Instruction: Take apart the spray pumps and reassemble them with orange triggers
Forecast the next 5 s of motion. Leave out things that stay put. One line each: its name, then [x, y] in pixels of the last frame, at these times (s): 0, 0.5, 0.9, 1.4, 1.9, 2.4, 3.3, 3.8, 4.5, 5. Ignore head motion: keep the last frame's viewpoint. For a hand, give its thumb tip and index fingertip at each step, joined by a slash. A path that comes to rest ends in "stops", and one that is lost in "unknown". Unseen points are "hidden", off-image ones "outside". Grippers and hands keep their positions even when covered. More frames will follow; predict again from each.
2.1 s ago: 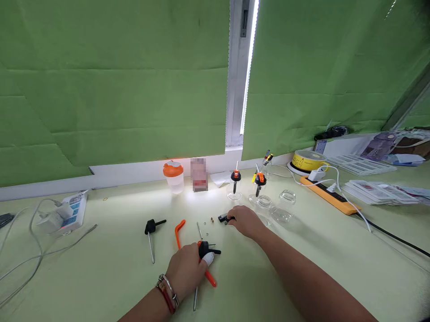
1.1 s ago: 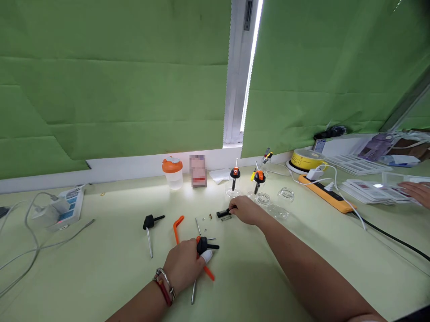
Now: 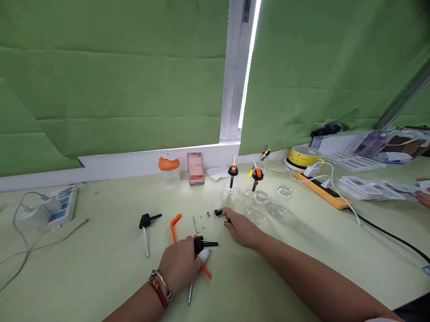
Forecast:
black pump head with metal spout: [199, 244] [196, 240] [196, 240] [201, 236] [218, 238] stops
orange trigger lever: [205, 269] [201, 270] [201, 270] [197, 267] stops
black plastic pump tube: [227, 220] [229, 219] [233, 216] [240, 233] stops
small metal coil spring: [222, 216] [222, 216] [222, 216] [222, 216] hidden hidden [230, 213] [229, 211] [229, 211] [223, 214]
left hand: [205, 249]/[194, 255] [201, 247]/[193, 251] [199, 248]/[192, 250] [198, 236]/[191, 241] [216, 215]/[220, 218] [219, 215]/[219, 217] [223, 218]/[222, 220] [223, 216]/[225, 219] [224, 217]/[227, 219] [209, 208]/[212, 210]
right hand: [229, 223]/[224, 216] [231, 222]/[224, 212] [232, 216]/[231, 209] [238, 237]/[240, 237] [232, 221]/[229, 225] [235, 220]/[234, 223] [233, 210]/[233, 213] [234, 207]/[233, 211] [233, 207]/[232, 209] [229, 216]/[226, 217]

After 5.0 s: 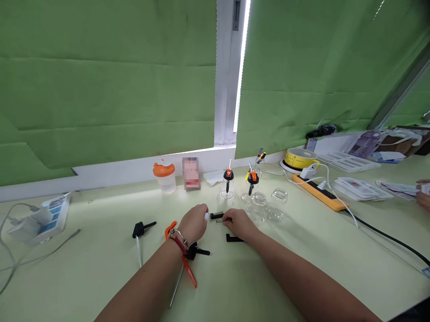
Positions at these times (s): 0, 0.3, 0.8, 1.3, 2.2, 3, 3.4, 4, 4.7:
black pump head with metal spout: [193, 251] [193, 251] [193, 251] [185, 261] [187, 269] [188, 269] [189, 269] [194, 277] [153, 230]
orange trigger lever: [189, 271] [189, 271] [189, 271] [192, 280] [196, 250] [181, 295] [180, 293] [177, 302] [139, 256]
black plastic pump tube: [234, 239] [234, 239] [232, 239] [217, 223] stops
left hand: [204, 215]/[208, 216] [201, 219]/[204, 223] [185, 238]/[185, 242] [192, 252]/[184, 261] [192, 267]/[193, 263] [197, 273]/[200, 268] [200, 273]/[202, 269] [200, 284]/[202, 279] [158, 233]/[162, 236]
right hand: [226, 222]/[223, 224] [225, 220]/[220, 224] [234, 243]/[229, 238] [218, 226]/[214, 224] [203, 262]/[209, 261] [206, 279]/[197, 252] [208, 275]/[198, 252] [205, 267]/[193, 264] [187, 235]/[182, 240]

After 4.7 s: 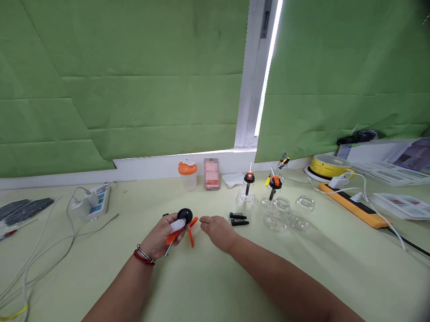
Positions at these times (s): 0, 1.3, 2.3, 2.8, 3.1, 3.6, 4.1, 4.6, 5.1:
black pump head with metal spout: [185, 216] [204, 216] [168, 219] stops
orange trigger lever: [173, 237] hidden [193, 221] stops
black pump head with orange trigger: [249, 178] [249, 178] [231, 194] [205, 242] [205, 241] [205, 237] [202, 236] [202, 236] [200, 233]
clear spray bottle: [245, 199] [245, 199] [234, 219] [207, 286] [205, 283] [202, 283] [200, 280] [200, 279] [189, 272]
black plastic pump tube: [247, 190] [247, 190] [224, 242] [206, 284] [205, 284] [202, 280] [200, 277] [200, 276] [192, 259]
left hand: [187, 221]/[188, 225] [204, 228]/[200, 204] [197, 230]/[190, 205] [217, 250]/[217, 233] [216, 246]/[217, 237] [210, 236]/[213, 235] [208, 234]/[211, 233] [208, 234]/[211, 233] [199, 223]/[206, 232]
right hand: [208, 229]/[203, 233] [212, 218]/[210, 222] [227, 202]/[226, 181] [238, 222]/[245, 240] [238, 228]/[242, 244] [232, 239]/[227, 235] [234, 227]/[234, 236] [233, 233]/[235, 233] [235, 225]/[231, 231]

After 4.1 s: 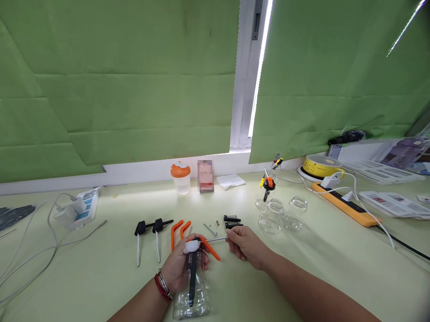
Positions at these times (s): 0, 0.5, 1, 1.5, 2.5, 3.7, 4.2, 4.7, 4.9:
black pump head with orange trigger: [195, 242] [195, 242] [191, 239] [189, 239] hidden [170, 224] stops
clear spray bottle: [192, 290] [191, 289] [180, 282] [178, 279] hidden [162, 257] stops
black plastic pump tube: [192, 286] [192, 285] [183, 267] [181, 263] hidden [163, 250] stops
small brass nozzle tip: [228, 238] [227, 237] [224, 230] [223, 228] [213, 233] [216, 227] hidden hidden hidden
thin metal pin: [210, 230] [210, 230] [210, 230] [210, 230] [210, 230] [210, 230] [210, 230] [198, 233] [194, 234]
left hand: [201, 241]/[203, 239] [200, 241]/[203, 240] [191, 229]/[198, 238] [188, 229]/[198, 238] unknown
right hand: [227, 231]/[228, 241] [226, 238]/[228, 238] [229, 230]/[224, 236] [225, 228]/[224, 230] [217, 237]/[211, 236] [218, 227]/[217, 234] [222, 232]/[220, 236] [209, 243]/[209, 249] [201, 244]/[202, 250]

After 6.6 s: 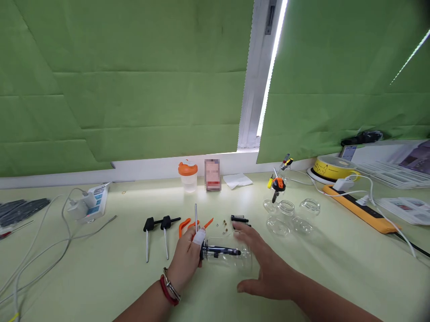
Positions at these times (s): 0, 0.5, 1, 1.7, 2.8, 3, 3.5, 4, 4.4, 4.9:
black pump head with orange trigger: [200, 246] [204, 251] [195, 242] [213, 261] [211, 241] [208, 239] [210, 242] stops
clear spray bottle: [230, 254] [236, 260] [286, 250] [300, 237] stops
black plastic pump tube: [227, 251] [229, 257] [218, 239] [239, 262] [223, 240] [224, 239] [227, 243] [224, 242] stops
left hand: [206, 230]/[205, 243] [211, 236]/[208, 247] [197, 222]/[198, 237] [216, 238]/[217, 252] [221, 250]/[217, 252] [218, 247]/[216, 249] [218, 249]/[215, 250] [217, 250]/[213, 256] stops
right hand: [241, 271]/[232, 235] [242, 282]/[233, 237] [284, 264]/[286, 239] [259, 266]/[249, 257] [229, 242]/[223, 229] [228, 241]/[222, 234] [232, 246]/[226, 238] [228, 246]/[223, 244] [229, 246]/[225, 241] [229, 244]/[227, 241]

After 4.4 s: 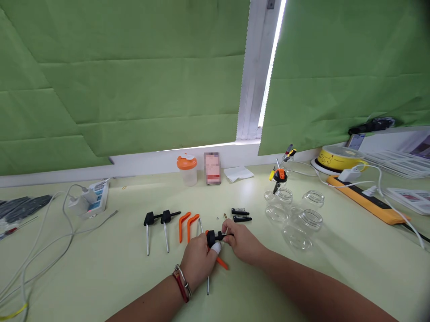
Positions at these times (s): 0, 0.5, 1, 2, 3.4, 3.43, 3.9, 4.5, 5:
black pump head with orange trigger: [211, 238] [211, 237] [210, 237] [210, 236] [225, 255] [226, 256] [222, 245] stops
black plastic pump tube: [224, 235] [224, 235] [225, 234] [226, 233] [241, 225] [241, 225] [241, 223] [246, 216] [253, 212]
left hand: [216, 243]/[212, 249] [217, 242]/[211, 249] [216, 242]/[211, 249] [216, 241]/[210, 248] [224, 268]/[222, 263] [225, 269]/[224, 263] [222, 256]/[224, 242] [225, 260]/[226, 234] [225, 260]/[226, 234]
right hand: [229, 239]/[225, 234] [229, 238]/[227, 235] [229, 237]/[225, 234] [229, 237]/[226, 233] [234, 230]/[236, 232] [234, 230]/[236, 232] [232, 225]/[236, 229] [240, 213]/[244, 219] [249, 207]/[253, 213]

